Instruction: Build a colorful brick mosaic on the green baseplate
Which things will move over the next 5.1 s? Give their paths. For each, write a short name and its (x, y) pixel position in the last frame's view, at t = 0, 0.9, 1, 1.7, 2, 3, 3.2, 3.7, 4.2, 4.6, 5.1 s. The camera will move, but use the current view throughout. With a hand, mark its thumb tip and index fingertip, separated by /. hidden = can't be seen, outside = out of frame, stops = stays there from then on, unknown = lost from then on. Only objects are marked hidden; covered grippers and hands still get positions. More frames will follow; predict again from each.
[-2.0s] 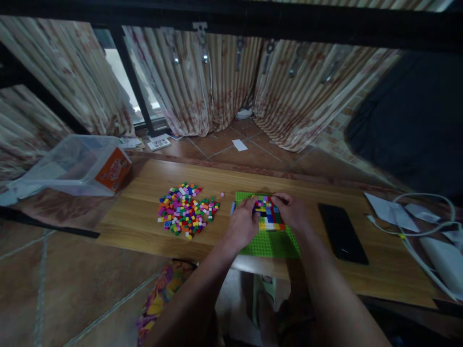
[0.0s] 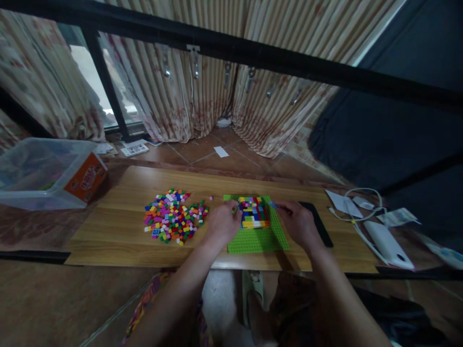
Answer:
light blue brick: (273, 205) (257, 206) (256, 208) (252, 207) (252, 207) (249, 207) stops
left hand: (238, 211)/(240, 207) (238, 207)/(239, 200) (238, 207)/(238, 200) (241, 205)/(240, 202) (244, 204)/(240, 204) (244, 205)/(240, 203) (243, 204)/(241, 203) (243, 205)/(242, 206) (244, 206)/(242, 206) (244, 206)/(241, 205) (243, 203)/(242, 207)
right hand: (278, 207)/(272, 205) (263, 207)/(255, 207) (258, 208)/(251, 208) (255, 207)/(249, 209) (254, 206)/(249, 209) (255, 202)/(258, 196) (255, 203)/(257, 196) (254, 202)/(257, 197) (254, 203)/(257, 197) (254, 202)/(257, 197) (264, 198)/(261, 196)

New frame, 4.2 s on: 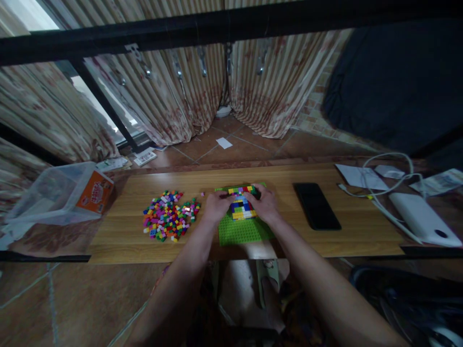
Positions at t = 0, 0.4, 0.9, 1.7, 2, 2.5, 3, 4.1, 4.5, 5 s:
left hand: (235, 198)/(234, 199) (235, 199)/(232, 198) (231, 195)/(231, 199) (124, 197)/(129, 198) (172, 244)/(146, 223) (186, 230)/(162, 211) (186, 230)/(166, 211) (184, 228)/(165, 211) (169, 226)/(158, 213) (160, 230)/(173, 227)
right hand: (245, 193)/(249, 186) (245, 193)/(249, 186) (253, 187)/(253, 185) (181, 229)/(195, 198) (179, 220)/(182, 201) (179, 218)/(184, 216) (180, 216)/(192, 218) (181, 209)/(192, 214) (193, 184)/(199, 200) (144, 234)/(159, 244)

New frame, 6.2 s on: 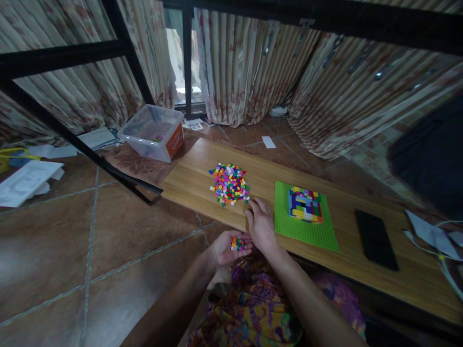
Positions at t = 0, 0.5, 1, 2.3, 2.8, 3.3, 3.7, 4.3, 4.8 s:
handful of small colorful bricks: (237, 244) (234, 241) (232, 239) (229, 237) (228, 247) (264, 249) (305, 252) (299, 176) (296, 182)
small white brick: hidden hidden hidden hidden (233, 239) (273, 237) (338, 229) (324, 196) (314, 199)
right hand: (249, 210)/(247, 201) (242, 232)/(236, 220) (245, 212)/(243, 201) (231, 246)/(225, 234) (252, 247)/(244, 239) (277, 242)/(270, 232) (346, 233)/(333, 229) (327, 199)/(318, 198) (318, 199)/(311, 200)

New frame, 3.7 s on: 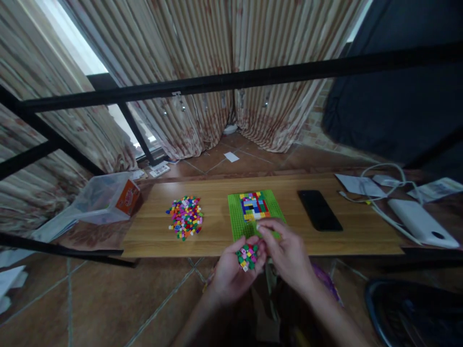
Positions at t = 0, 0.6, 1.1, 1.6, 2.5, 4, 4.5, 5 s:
handful of small colorful bricks: (247, 257) (230, 191) (231, 196) (229, 196) (236, 198) stops
small white brick: (258, 227) (262, 196) (258, 200) (263, 198) (259, 199) hidden hidden hidden
left hand: (246, 237)/(251, 237) (229, 183)/(230, 182) (229, 186)/(231, 186) (228, 187)/(229, 186) (233, 188)/(236, 186) stops
right hand: (262, 227)/(257, 227) (265, 198)/(260, 199) (260, 199)/(257, 202) (264, 196)/(262, 199) (259, 195)/(263, 194) (266, 198)/(264, 200) (260, 199)/(261, 198) (258, 199)/(262, 198)

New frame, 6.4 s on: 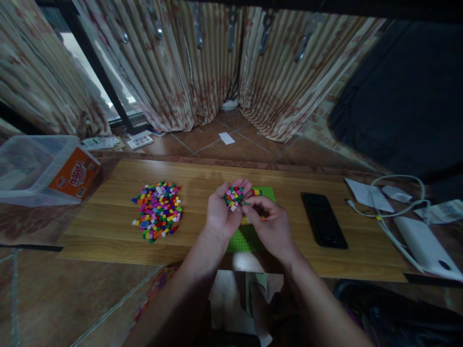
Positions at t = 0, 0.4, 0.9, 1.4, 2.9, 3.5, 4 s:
handful of small colorful bricks: (234, 199) (226, 195) (226, 195) (226, 194) (241, 200) (243, 203) (231, 198)
small pink brick: hidden hidden hidden hidden (254, 196) (255, 198) (264, 202)
left hand: (230, 183)/(240, 181) (222, 180)/(231, 178) (221, 181)/(230, 178) (221, 181)/(230, 179) (237, 184)/(252, 183) (239, 188)/(251, 187) (226, 184)/(236, 181)
right hand: (246, 207)/(244, 206) (269, 201)/(269, 199) (261, 201)/(259, 200) (264, 199)/(263, 197) (257, 202)/(250, 194) (258, 200)/(253, 198) (267, 202)/(263, 202)

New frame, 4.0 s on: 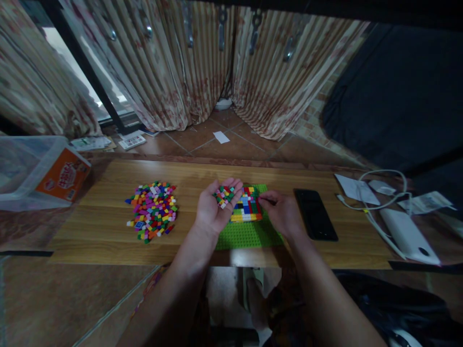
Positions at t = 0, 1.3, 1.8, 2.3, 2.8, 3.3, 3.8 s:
handful of small colorful bricks: (225, 197) (225, 196) (226, 195) (229, 198) (238, 200) (236, 203) (222, 199)
small green brick: hidden hidden hidden hidden (249, 194) (258, 190) (258, 200)
left hand: (220, 182)/(230, 179) (219, 182)/(230, 180) (219, 182)/(231, 180) (223, 182)/(235, 180) (231, 184)/(247, 183) (233, 188)/(244, 185) (220, 186)/(225, 181)
right hand: (261, 199)/(257, 199) (259, 198)/(257, 195) (255, 195)/(258, 194) (256, 195)/(257, 195) (254, 198)/(247, 192) (262, 193)/(257, 193) (262, 202)/(255, 202)

